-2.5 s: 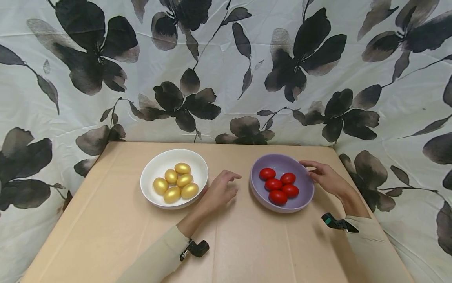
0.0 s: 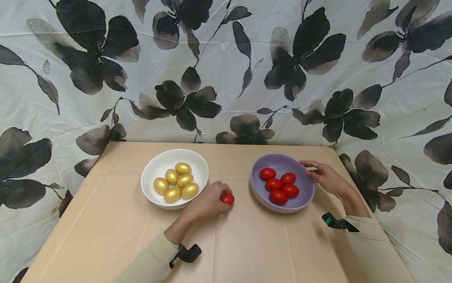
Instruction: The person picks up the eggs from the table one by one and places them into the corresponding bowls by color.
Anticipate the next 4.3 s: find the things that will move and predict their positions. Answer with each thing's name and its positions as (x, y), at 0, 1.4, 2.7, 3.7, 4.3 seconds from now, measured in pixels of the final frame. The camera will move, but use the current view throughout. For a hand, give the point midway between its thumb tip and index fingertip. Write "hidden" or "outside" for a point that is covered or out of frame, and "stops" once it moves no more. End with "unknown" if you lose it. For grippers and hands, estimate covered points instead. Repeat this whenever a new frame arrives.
red egg: (227, 200) (242, 178) (258, 172) (265, 172) (266, 178)
left hand: (229, 202) (245, 180) (262, 173) (269, 175) (271, 182)

